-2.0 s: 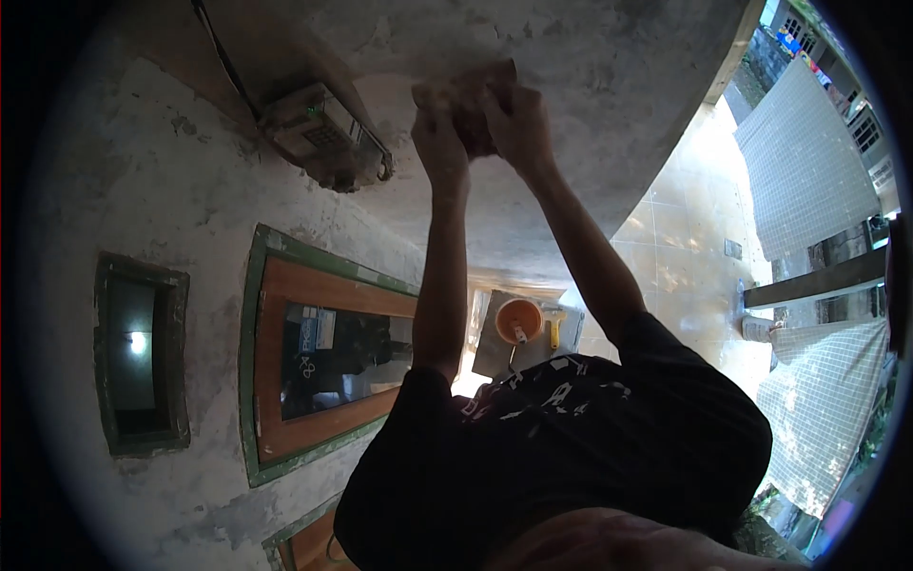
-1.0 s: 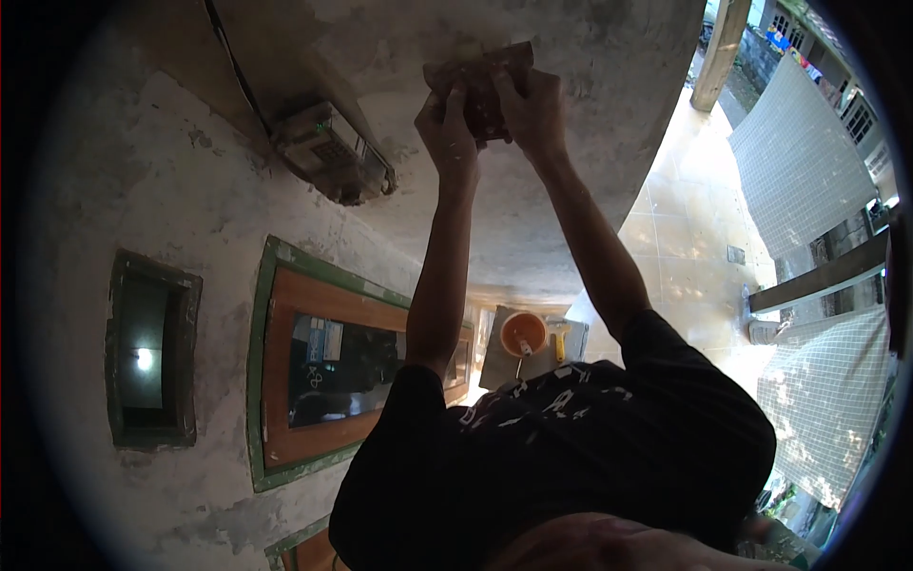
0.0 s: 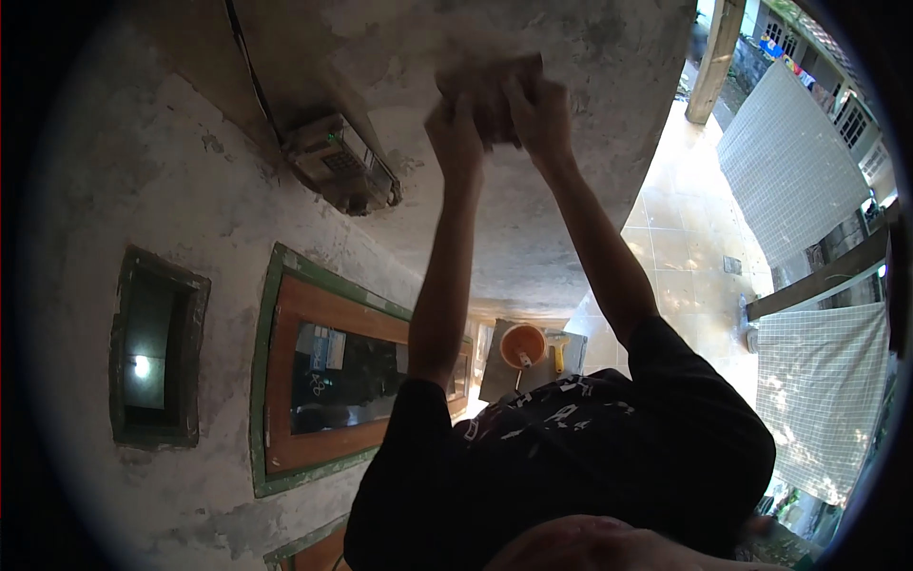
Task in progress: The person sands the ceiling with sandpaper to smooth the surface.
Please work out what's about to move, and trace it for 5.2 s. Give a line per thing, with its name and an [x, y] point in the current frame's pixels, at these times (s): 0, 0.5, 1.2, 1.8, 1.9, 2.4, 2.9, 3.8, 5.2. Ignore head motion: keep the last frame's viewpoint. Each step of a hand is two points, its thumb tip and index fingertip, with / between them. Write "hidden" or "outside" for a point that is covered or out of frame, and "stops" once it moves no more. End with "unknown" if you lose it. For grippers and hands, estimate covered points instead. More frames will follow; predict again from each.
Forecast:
brown sandpaper sheet: [492, 97] [497, 89] [455, 43] [548, 220] [561, 225] [568, 210] [567, 210] [569, 207] [595, 211]
left hand: [464, 96]/[475, 94] [472, 84]/[482, 80] [431, 37]/[453, 42] [537, 219]/[534, 205] [549, 217]/[545, 205] [556, 201]/[556, 199] [550, 196]/[551, 193] [556, 200]/[553, 200] [576, 196]/[582, 200]
right hand: [509, 76]/[510, 93] [517, 74]/[515, 99] [474, 18]/[483, 15] [561, 212]/[559, 213] [573, 217]/[570, 220] [579, 202]/[577, 208] [576, 198]/[577, 204] [584, 198]/[577, 202] [610, 195]/[603, 203]

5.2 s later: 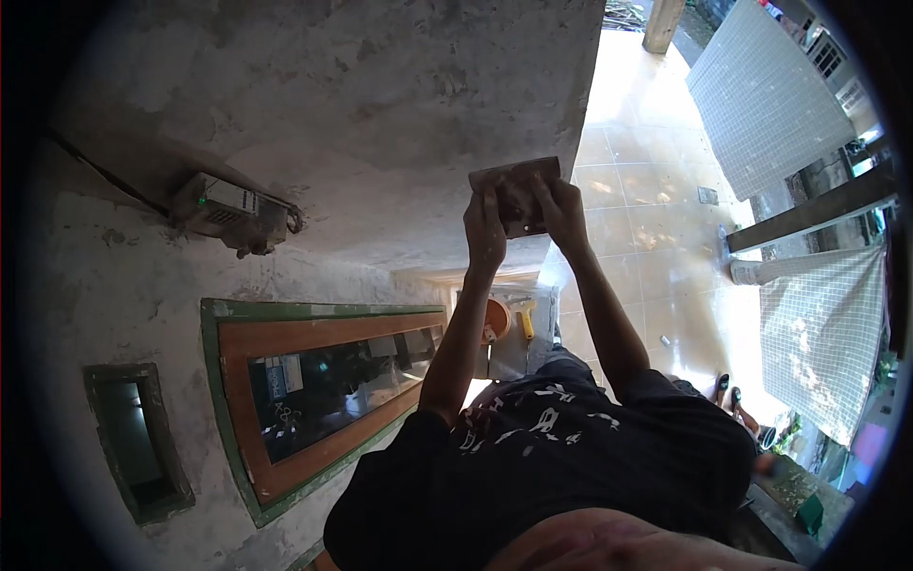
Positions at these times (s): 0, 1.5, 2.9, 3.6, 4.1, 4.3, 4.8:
brown sandpaper sheet: [518, 197] [545, 207] [565, 172] [570, 146] [577, 147] [581, 126] [575, 51]
left hand: [488, 186]/[501, 184] [534, 206]/[533, 187] [551, 158]/[547, 145] [550, 130]/[548, 126] [560, 127]/[554, 119] [563, 104]/[554, 93] [547, 35]/[541, 27]
right hand: [533, 176]/[528, 183] [567, 188]/[560, 186] [581, 146]/[575, 151] [592, 121]/[581, 126] [597, 119]/[583, 122] [601, 95]/[589, 99] [599, 20]/[591, 25]

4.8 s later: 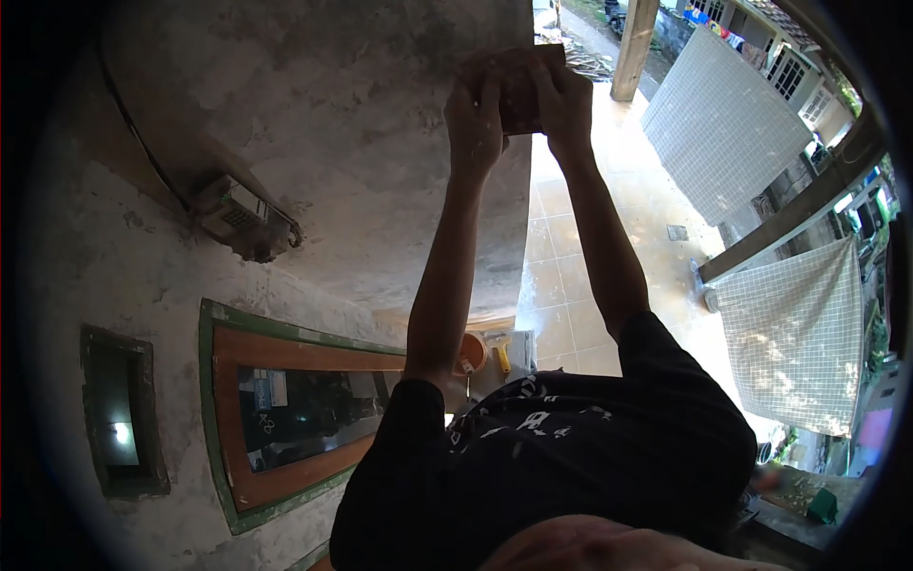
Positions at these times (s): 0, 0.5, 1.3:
brown sandpaper sheet: [515, 90] [511, 83] [486, 101]
left hand: [494, 79]/[492, 75] [487, 69]/[491, 70] [469, 97]/[476, 102]
right hand: [530, 66]/[528, 71] [528, 56]/[522, 61] [499, 86]/[494, 90]

